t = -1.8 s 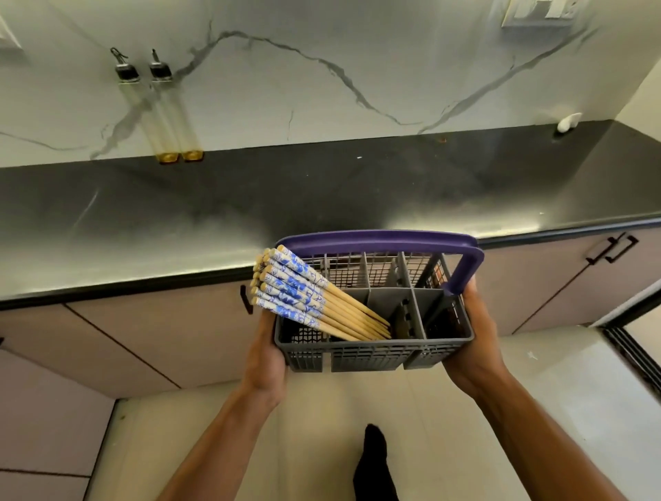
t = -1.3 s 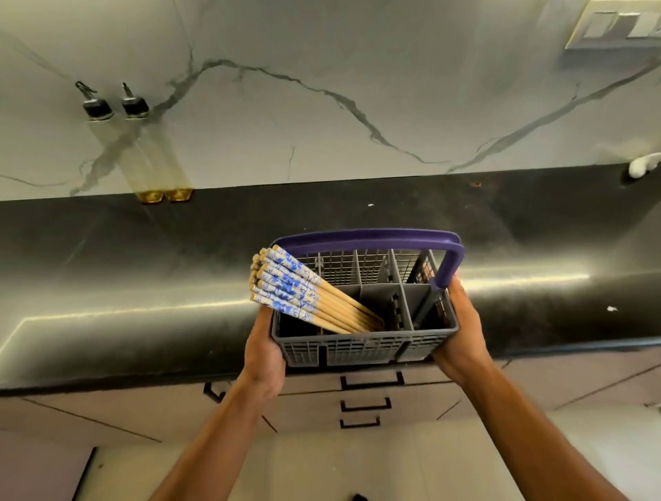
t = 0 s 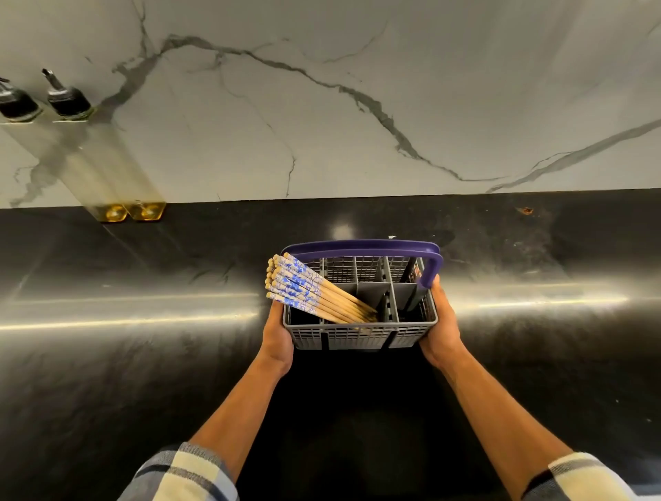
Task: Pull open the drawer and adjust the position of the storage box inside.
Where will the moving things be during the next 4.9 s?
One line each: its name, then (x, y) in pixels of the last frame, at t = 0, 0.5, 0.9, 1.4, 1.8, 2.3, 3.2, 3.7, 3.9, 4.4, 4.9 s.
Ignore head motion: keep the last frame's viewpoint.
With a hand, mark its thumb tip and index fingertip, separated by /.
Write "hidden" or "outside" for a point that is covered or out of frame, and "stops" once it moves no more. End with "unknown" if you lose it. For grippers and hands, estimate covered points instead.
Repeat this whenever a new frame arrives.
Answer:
top drawer with black handle: outside outside outside outside outside (390, 495) outside outside outside outside outside
left hand: (282, 290)/(315, 292) (283, 452)/(264, 398) outside/(311, 463) outside outside outside/(372, 483) outside outside outside outside outside
right hand: (433, 276)/(397, 285) (481, 402)/(472, 368) outside/(469, 462) outside outside outside/(400, 478) outside outside outside outside outside

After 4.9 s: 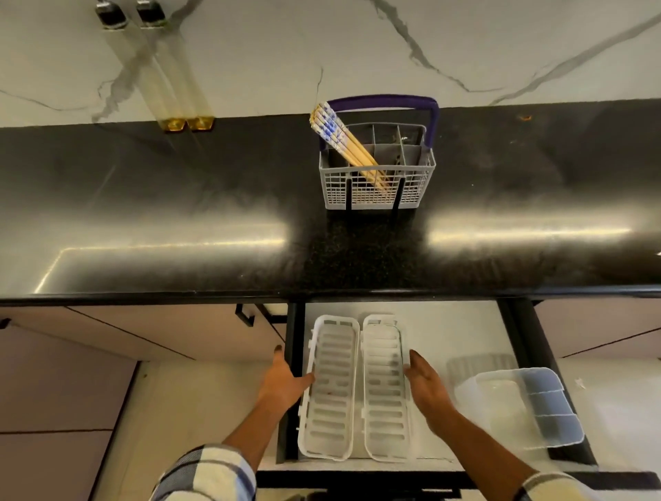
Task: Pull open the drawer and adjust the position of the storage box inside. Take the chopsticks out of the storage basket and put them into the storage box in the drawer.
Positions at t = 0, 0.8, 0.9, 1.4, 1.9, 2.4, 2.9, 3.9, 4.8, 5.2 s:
pair of blue-patterned wooden chopsticks: hidden hidden hidden hidden hidden (339, 148) (279, 83) (320, 354) (316, 379) (316, 384)
pair of blue-patterned wooden chopsticks: hidden hidden hidden hidden hidden (357, 139) (365, 73) (364, 348) (363, 381) (361, 385)
left hand: (316, 374)/(285, 350) (304, 300)/(285, 278) (302, 241)/(286, 218) (336, 135)/(324, 145) (341, 139)/(341, 143) (332, 134)/(339, 140) (258, 55)/(257, 58) (325, 322)/(323, 321) (322, 351)/(316, 354) (314, 344)/(308, 336)
right hand: (407, 367)/(406, 354) (396, 308)/(401, 285) (404, 247)/(407, 223) (361, 124)/(356, 125) (353, 136)/(348, 131) (353, 134)/(352, 136) (360, 63)/(359, 64) (359, 328)/(361, 330) (356, 361)/(359, 367) (354, 361)/(361, 362)

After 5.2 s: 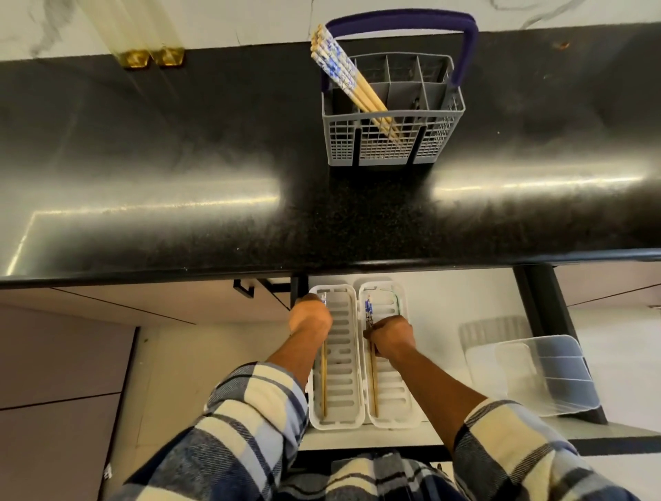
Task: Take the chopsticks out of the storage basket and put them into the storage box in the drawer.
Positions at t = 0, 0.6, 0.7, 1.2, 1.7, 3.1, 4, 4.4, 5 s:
pair of blue-patterned wooden chopsticks: hidden hidden hidden hidden hidden hidden (327, 75) outside outside
pair of blue-patterned wooden chopsticks: hidden hidden hidden hidden hidden hidden (371, 61) outside outside
left hand: (321, 317)/(314, 308) (323, 315)/(316, 303) (324, 318)/(317, 305) (331, 356)/(330, 334) (345, 342)/(332, 312) (341, 73)/(350, 83) (309, 53)/(318, 57) outside outside
right hand: (364, 333)/(371, 332) (373, 331)/(377, 329) (374, 330)/(375, 330) (375, 333)/(374, 334) (375, 326)/(374, 320) (355, 74)/(359, 82) (359, 53)/(356, 56) outside outside

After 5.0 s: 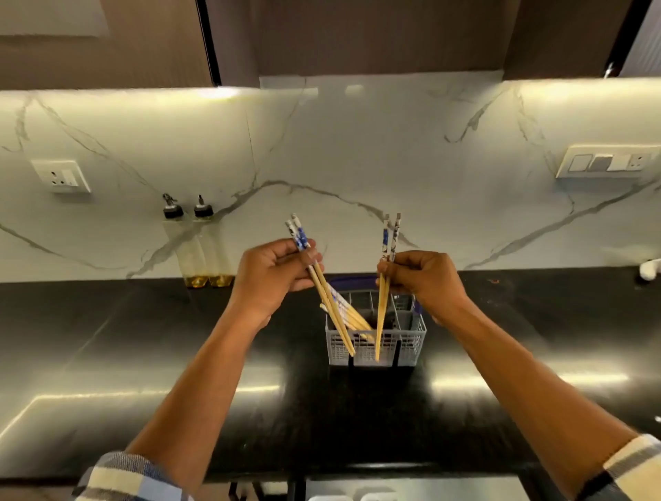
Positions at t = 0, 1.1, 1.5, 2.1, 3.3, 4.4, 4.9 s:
pair of blue-patterned wooden chopsticks: (321, 285) outside outside outside outside outside outside
pair of blue-patterned wooden chopsticks: (385, 287) outside outside stops
left hand: (313, 264)/(318, 255) outside outside outside outside outside outside
right hand: (384, 276)/(382, 275) outside outside outside outside outside outside

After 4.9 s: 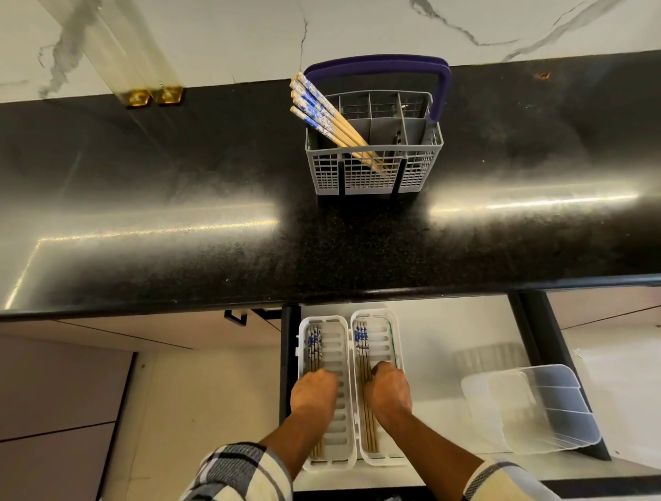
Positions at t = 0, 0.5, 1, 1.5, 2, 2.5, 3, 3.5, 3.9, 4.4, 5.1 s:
pair of blue-patterned wooden chopsticks: hidden hidden hidden hidden hidden (333, 135) (278, 73) (224, 99) (313, 339) (323, 379) (330, 384)
pair of blue-patterned wooden chopsticks: hidden hidden hidden hidden hidden (348, 126) (347, 17) (388, 171) (388, 345) (379, 389) (376, 386)
left hand: (315, 394)/(321, 385) (325, 385)/(330, 344) (339, 386)/(331, 341) (314, 121)/(302, 129) (333, 123)/(342, 145) (325, 123)/(336, 138) (252, 39)/(265, 64) (196, 65)/(212, 71) (309, 313)/(312, 320) (323, 353)/(320, 362) (332, 356)/(332, 361)
right hand: (373, 376)/(372, 375) (369, 375)/(370, 370) (371, 374)/(372, 362) (368, 126)/(360, 114) (342, 114)/(340, 119) (339, 114)/(336, 117) outside (389, 153)/(384, 156) (383, 327)/(383, 335) (376, 367)/(377, 373) (370, 357)/(377, 359)

